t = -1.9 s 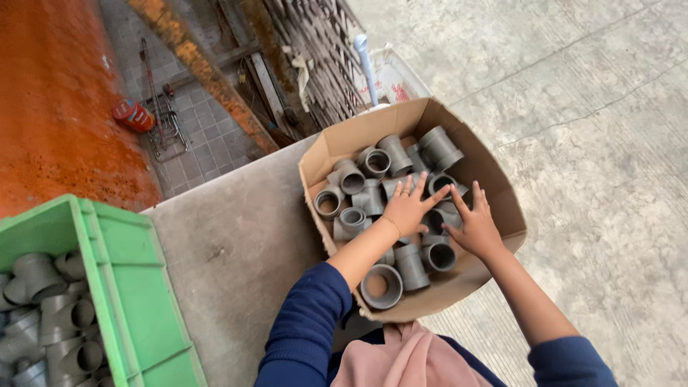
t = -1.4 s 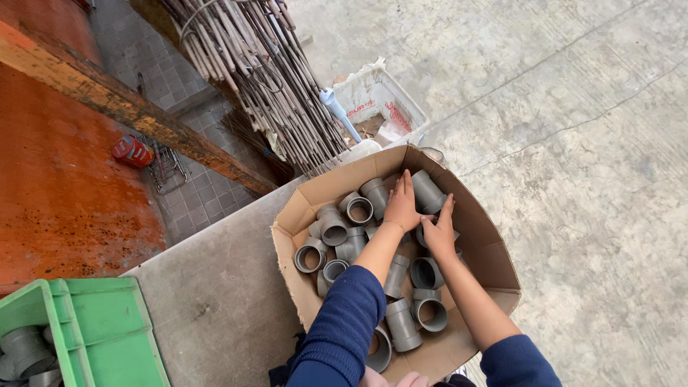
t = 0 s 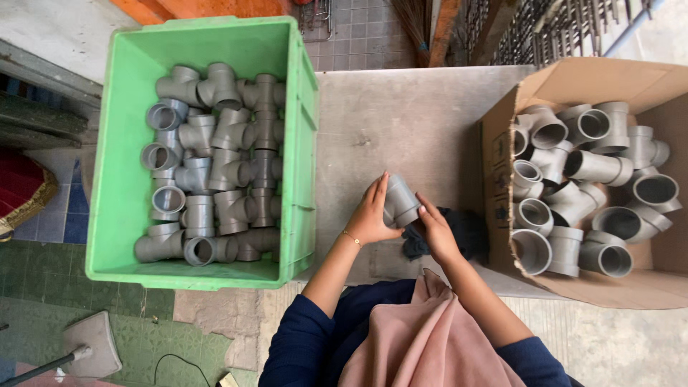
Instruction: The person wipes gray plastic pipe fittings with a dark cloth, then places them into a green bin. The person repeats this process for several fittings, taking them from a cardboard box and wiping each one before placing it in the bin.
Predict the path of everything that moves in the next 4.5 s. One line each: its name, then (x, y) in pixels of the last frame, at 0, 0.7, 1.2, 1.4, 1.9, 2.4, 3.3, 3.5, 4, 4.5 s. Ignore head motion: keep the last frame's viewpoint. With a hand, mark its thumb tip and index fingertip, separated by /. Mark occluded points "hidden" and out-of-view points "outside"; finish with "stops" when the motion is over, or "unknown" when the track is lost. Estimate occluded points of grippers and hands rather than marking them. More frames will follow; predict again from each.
gray plastic pipe fitting: (400, 202) (370, 232) (367, 230) (366, 232) (361, 219) (368, 224) (369, 224) (367, 228) stops
dark cloth: (456, 234) (446, 236) (441, 237) stops
left hand: (400, 231)/(389, 173) (377, 257)/(370, 206) (372, 258)/(369, 205) stops
right hand: (421, 207)/(419, 193) (399, 248)/(384, 232) (379, 242)/(384, 220) (372, 254)/(374, 228) (358, 246)/(364, 220) (366, 243)/(378, 215) (372, 220)/(382, 203) (365, 249)/(374, 220) (366, 255)/(372, 223) (367, 255)/(370, 224)

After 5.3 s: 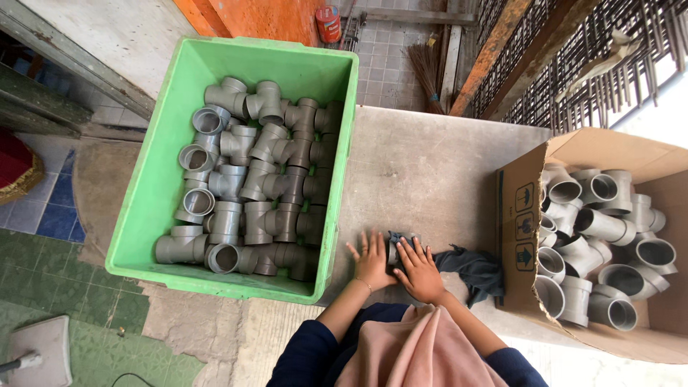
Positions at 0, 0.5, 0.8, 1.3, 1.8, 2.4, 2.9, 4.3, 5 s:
gray plastic pipe fitting: (392, 252) (393, 253) (395, 254) (396, 254) (398, 253) (402, 256) stops
left hand: (394, 282)/(381, 234) (398, 278)/(389, 234) (414, 277)/(388, 233) (411, 279)/(394, 232) (413, 277)/(395, 231) (411, 279)/(396, 231) (413, 278)/(395, 231) (414, 280)/(400, 233) (414, 281)/(401, 231)
right hand: (394, 271)/(396, 243) (388, 255)/(390, 237) (385, 244)/(388, 229) (387, 250)/(395, 233) (394, 253)/(400, 234) (408, 265)/(405, 239) (411, 249)/(402, 231) (415, 266)/(410, 244) (413, 253)/(412, 231)

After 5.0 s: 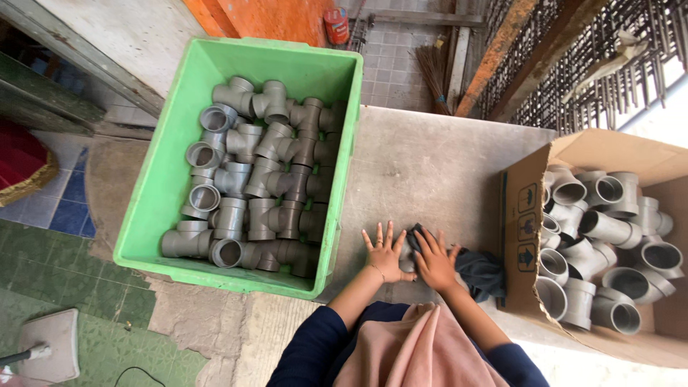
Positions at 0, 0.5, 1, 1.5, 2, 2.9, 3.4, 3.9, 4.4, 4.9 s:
left hand: (415, 280)/(403, 231) (403, 278)/(413, 240) (401, 268)/(413, 241) (400, 250)/(414, 240) (405, 283)/(393, 237) (395, 280)/(397, 235) (395, 278)/(395, 231) (401, 287)/(395, 233) stops
right hand: (415, 253)/(415, 231) (419, 270)/(418, 249) (413, 273)/(423, 247) (406, 278)/(403, 254) (396, 266)/(401, 250) (392, 274)/(401, 242) (395, 268)/(406, 247) (392, 250)/(405, 237) (394, 232)/(409, 224) (401, 285)/(405, 259)

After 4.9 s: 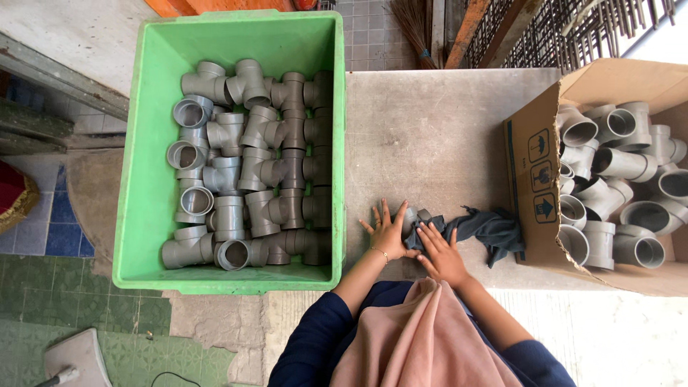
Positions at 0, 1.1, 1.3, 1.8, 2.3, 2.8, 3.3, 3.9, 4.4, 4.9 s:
gray plastic pipe fitting: (412, 223) (428, 222) (433, 230) (442, 230) (436, 221) (434, 223) (435, 220) (440, 220) (442, 226) (441, 227)
dark cloth: (480, 231) (488, 232) (489, 231) (487, 230) (490, 234) (491, 232) (491, 233) (489, 233) (502, 233) (499, 227)
left hand: (415, 258)/(405, 202) (431, 252)/(416, 201) (444, 259)/(431, 205) (441, 254)/(443, 197) (430, 248)/(432, 207) (434, 249)/(428, 206) (443, 254)/(420, 200) (430, 248)/(425, 197) (458, 250)/(428, 210) (456, 251)/(431, 210)
right hand: (417, 255)/(416, 228) (431, 237)/(429, 218) (440, 225)/(433, 219) (461, 216)/(460, 207) (437, 255)/(429, 230) (450, 268)/(437, 253) (437, 254)/(428, 229) (453, 252)/(440, 237) (457, 232)/(445, 213) (433, 213)/(439, 209)

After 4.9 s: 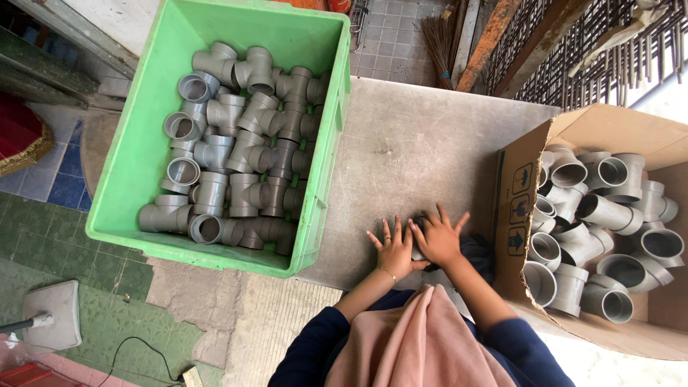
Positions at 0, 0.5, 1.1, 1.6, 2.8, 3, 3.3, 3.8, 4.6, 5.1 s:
gray plastic pipe fitting: (416, 241) (418, 242) (418, 240) (422, 237) (390, 224) (390, 223) (392, 222) (392, 221) (395, 227) (399, 224)
left hand: (426, 267)/(409, 222) (424, 266)/(413, 221) (419, 265)/(416, 218) (418, 262)/(418, 216) (397, 249)/(376, 207) (401, 255)/(380, 204) (399, 258)/(382, 204) (400, 256)/(388, 202) (390, 256)/(390, 204) (401, 259)/(396, 203)
right hand: (411, 225)/(419, 223) (415, 222)/(424, 226) (421, 246)/(428, 224) (416, 272)/(418, 241) (393, 241)/(390, 222) (387, 219)/(392, 207) (386, 230)/(396, 210) (381, 220)/(393, 202) (388, 243)/(399, 212) (388, 232)/(402, 205)

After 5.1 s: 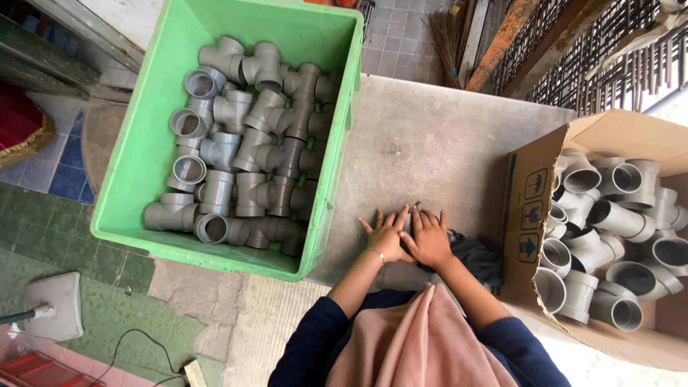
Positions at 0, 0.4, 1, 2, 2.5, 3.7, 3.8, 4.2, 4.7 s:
dark cloth: (474, 256) (473, 256) (466, 251) (466, 253) (454, 258) (463, 260) (468, 260) stops
left hand: (411, 263)/(407, 206) (408, 263)/(408, 205) (404, 261)/(405, 207) (404, 263)/(405, 205) (407, 262)/(395, 206) (403, 259)/(405, 207) (411, 263)/(408, 206) (414, 262)/(408, 207) (404, 250)/(408, 207)
right hand: (398, 235)/(412, 207) (397, 232)/(416, 200) (402, 276)/(404, 242) (407, 281)/(405, 250) (468, 263)/(452, 251) (419, 266)/(405, 252) (431, 261)/(418, 246) (404, 228)/(420, 212) (405, 236)/(419, 220)

